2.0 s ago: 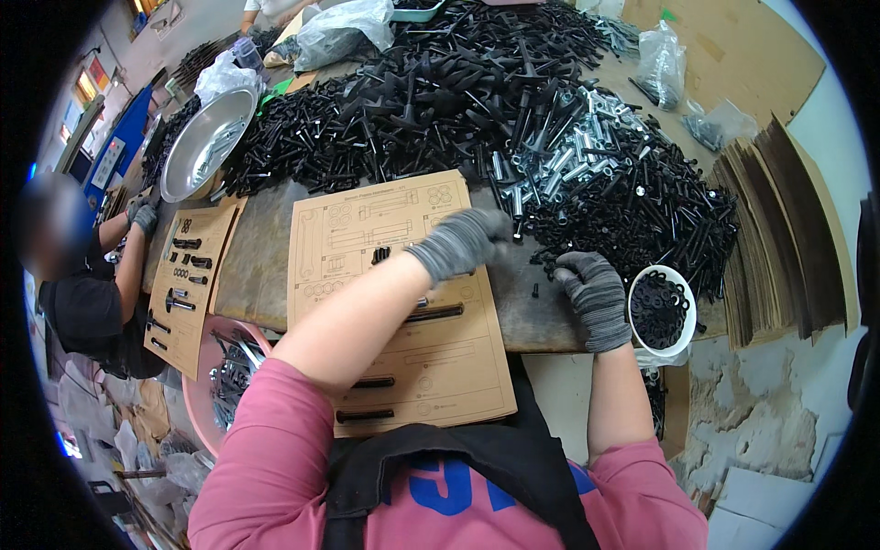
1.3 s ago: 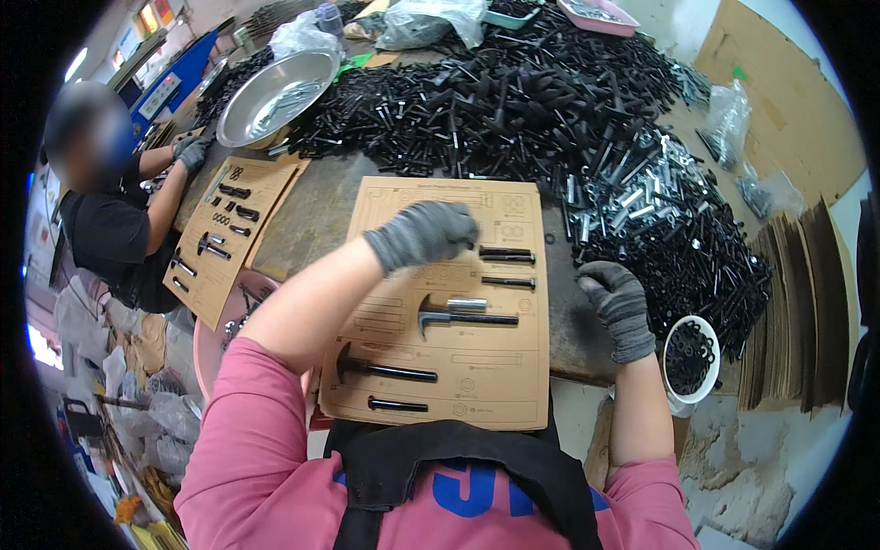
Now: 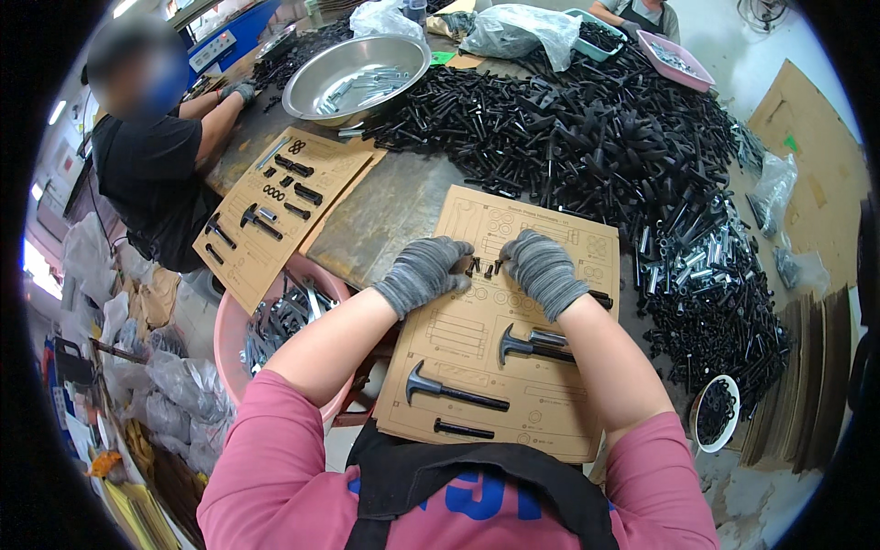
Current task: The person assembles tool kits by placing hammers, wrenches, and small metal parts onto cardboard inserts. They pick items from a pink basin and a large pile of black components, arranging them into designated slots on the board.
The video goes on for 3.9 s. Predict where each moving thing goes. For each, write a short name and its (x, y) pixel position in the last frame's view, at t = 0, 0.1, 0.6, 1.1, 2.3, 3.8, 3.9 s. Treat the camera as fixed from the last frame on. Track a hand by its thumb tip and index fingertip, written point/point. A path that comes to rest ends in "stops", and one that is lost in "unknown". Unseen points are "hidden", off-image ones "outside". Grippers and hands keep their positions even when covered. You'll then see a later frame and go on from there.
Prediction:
bunch of small black screws: (492, 269) (491, 272) (512, 277) (534, 282) stops
left hand: (466, 283)/(468, 253) (475, 282)/(476, 260) (481, 278)/(484, 261) (479, 218)/(474, 193) (481, 151)/(482, 144) (519, 230)/(517, 220) (527, 239)/(526, 229)
right hand: (509, 262)/(508, 256) (503, 266)/(502, 260) (506, 266)/(505, 260) (542, 232)/(543, 215) (535, 231)/(539, 217) (563, 239)/(574, 232) (568, 240)/(580, 234)

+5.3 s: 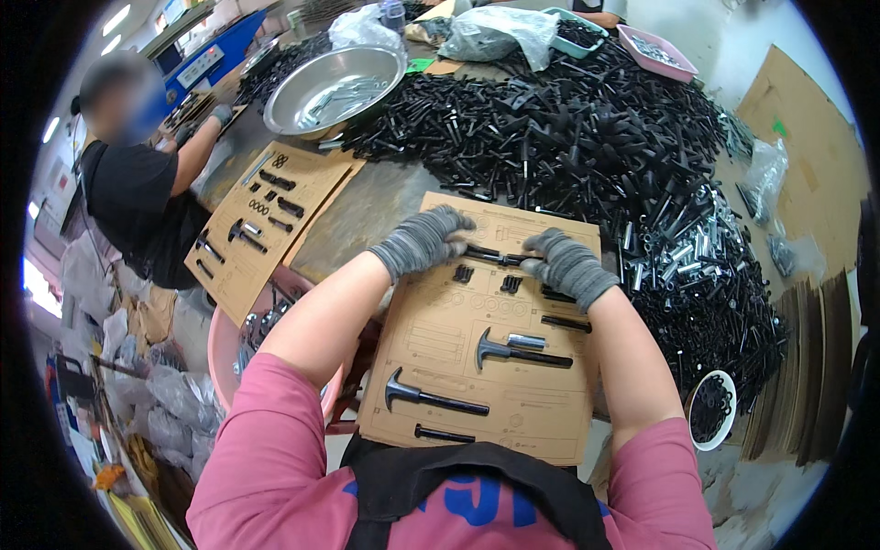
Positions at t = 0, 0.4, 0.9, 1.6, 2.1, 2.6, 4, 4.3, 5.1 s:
flat silver wrench: hidden hidden hidden (298, 307) (370, 248) (432, 236) (433, 246) stops
bunch of black washers: hidden hidden hidden hidden hidden hidden (500, 225) (479, 225) (477, 231)
left hand: (460, 244)/(470, 226) (297, 309)/(297, 295) (318, 352)/(316, 341) (306, 318)/(306, 297) (382, 248)/(388, 247) (439, 229)/(432, 222) (422, 237)/(428, 233) (424, 233)/(427, 228) (453, 224)/(468, 223)
right hand: (527, 265)/(529, 246) (579, 286)/(577, 267) (576, 328)/(577, 303) (575, 333)/(574, 311) (680, 366)/(683, 350) (708, 401)/(716, 378) (494, 218)/(497, 210) (483, 223)/(481, 215) (489, 224)/(483, 218)

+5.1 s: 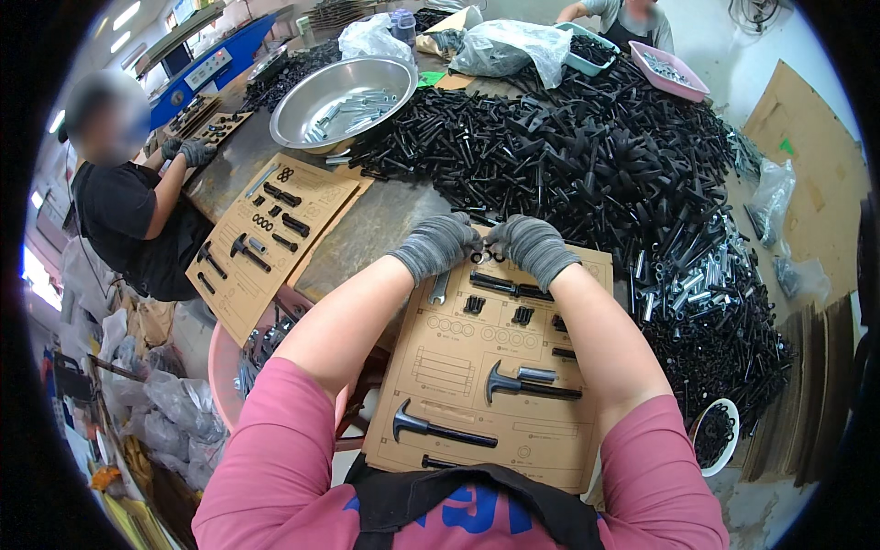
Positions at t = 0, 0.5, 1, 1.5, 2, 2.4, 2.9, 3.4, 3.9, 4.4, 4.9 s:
printed cardboard insert: (491, 355) (491, 355) (491, 355) (491, 355) (491, 355) (491, 355) (491, 355) (498, 349) (491, 347) (380, 322) (356, 312)
left hand: (464, 249)/(479, 248) (479, 256)/(487, 247) (476, 253)/(477, 247) (450, 255)/(446, 247) (377, 347)/(377, 336) (480, 401)/(488, 377) (374, 420)/(361, 387) (381, 430)/(378, 412) (365, 415)/(366, 410) (248, 363)/(269, 346) (289, 388)/(307, 358)
right hand: (500, 249)/(493, 242) (499, 255)/(504, 252) (548, 249)/(551, 245) (734, 401)/(738, 393) (714, 412)/(720, 407) (643, 386)/(649, 377) (705, 409)/(711, 396) (598, 385)/(596, 360) (583, 386)/(575, 364) (483, 373)/(473, 344) (457, 361)/(446, 334)

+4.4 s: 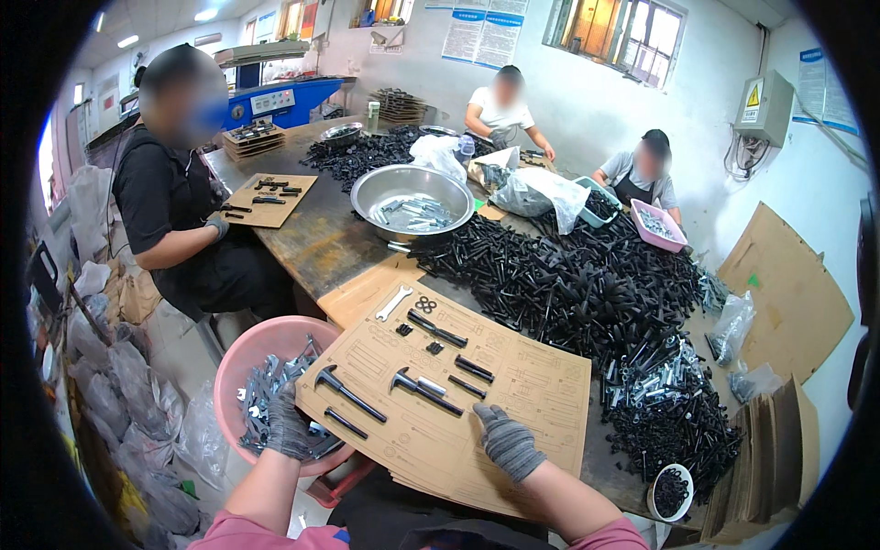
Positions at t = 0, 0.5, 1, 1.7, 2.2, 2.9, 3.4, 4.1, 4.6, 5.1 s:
printed cardboard insert: (408, 378) (391, 366) (384, 362) (319, 302) (310, 291) (317, 282) stops
left hand: (293, 375)/(312, 368) (329, 406)/(343, 389) (311, 383)/(323, 371) (247, 305)/(263, 301) (229, 305)/(234, 300) (511, 381)/(518, 353) (516, 392)/(519, 366) stops
right hand: (486, 431)/(481, 408) (470, 416)/(464, 395) (473, 413)/(466, 391) (524, 409)/(522, 386) (529, 412)/(530, 391) (591, 418)/(595, 404) (606, 394)/(611, 385) (532, 435)/(536, 420) (585, 332)/(592, 312) (590, 309)/(591, 303)

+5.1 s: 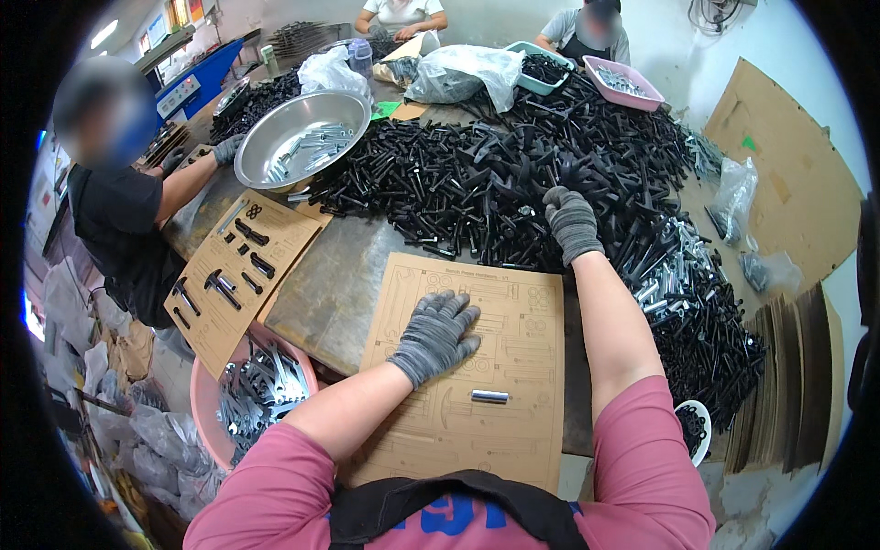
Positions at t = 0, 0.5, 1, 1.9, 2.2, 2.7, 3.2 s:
black hammer-shaped T-bolt: hidden hidden (507, 157) (466, 365) (501, 405) (503, 410) (482, 408)
black hammer-shaped T-bolt: hidden hidden (537, 164) (597, 377) (607, 386) (562, 397) (404, 400)
left hand: (476, 339)/(472, 307) (475, 339)/(472, 308) (476, 339)/(472, 308) (467, 383)/(486, 362) (488, 411)/(498, 398) (497, 420)/(498, 396) (418, 417)/(432, 386)
right hand: (549, 205)/(548, 197) (522, 158)/(531, 147) (526, 185)/(527, 181) (577, 418)/(582, 409) (589, 423)/(597, 414) (541, 440)/(553, 427) (505, 439)/(517, 412)

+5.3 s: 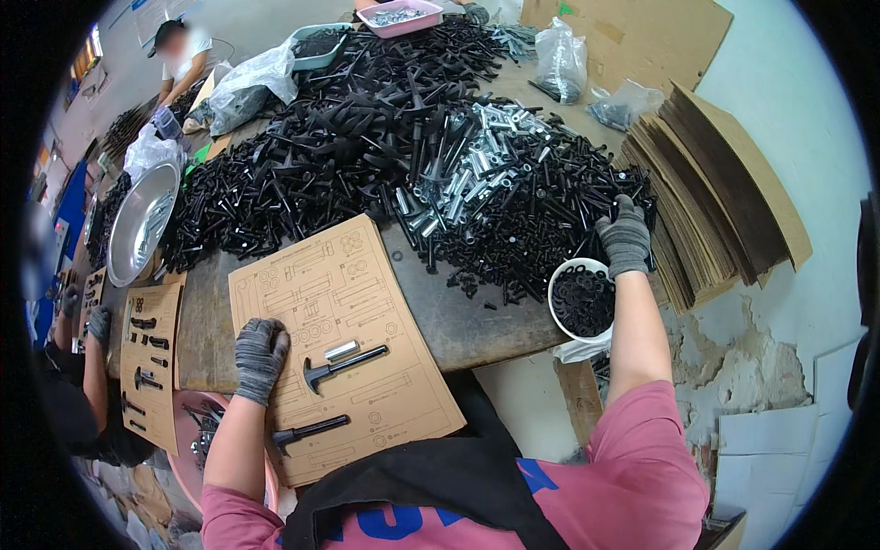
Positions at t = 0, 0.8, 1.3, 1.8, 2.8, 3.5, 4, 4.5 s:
pair of thick black bolts: hidden (488, 191) (334, 286) (345, 287) (360, 290) stops
black flat-headed bolt: hidden hidden hidden hidden (465, 326) (457, 318) (330, 447) (339, 451)
left hand: (282, 335)/(278, 330) (311, 316)/(299, 290) (326, 291)/(326, 281) (335, 304)/(332, 283) (365, 322)/(366, 312) (352, 311)/(354, 296) (299, 316)/(299, 303) (301, 315)/(299, 303)
right hand: (605, 220)/(620, 197) (485, 200)/(484, 185) (378, 273)/(374, 253) (387, 309)/(384, 297) (445, 328)/(445, 311) (452, 307)/(454, 298) (332, 451)/(330, 439) (346, 458)/(345, 447)

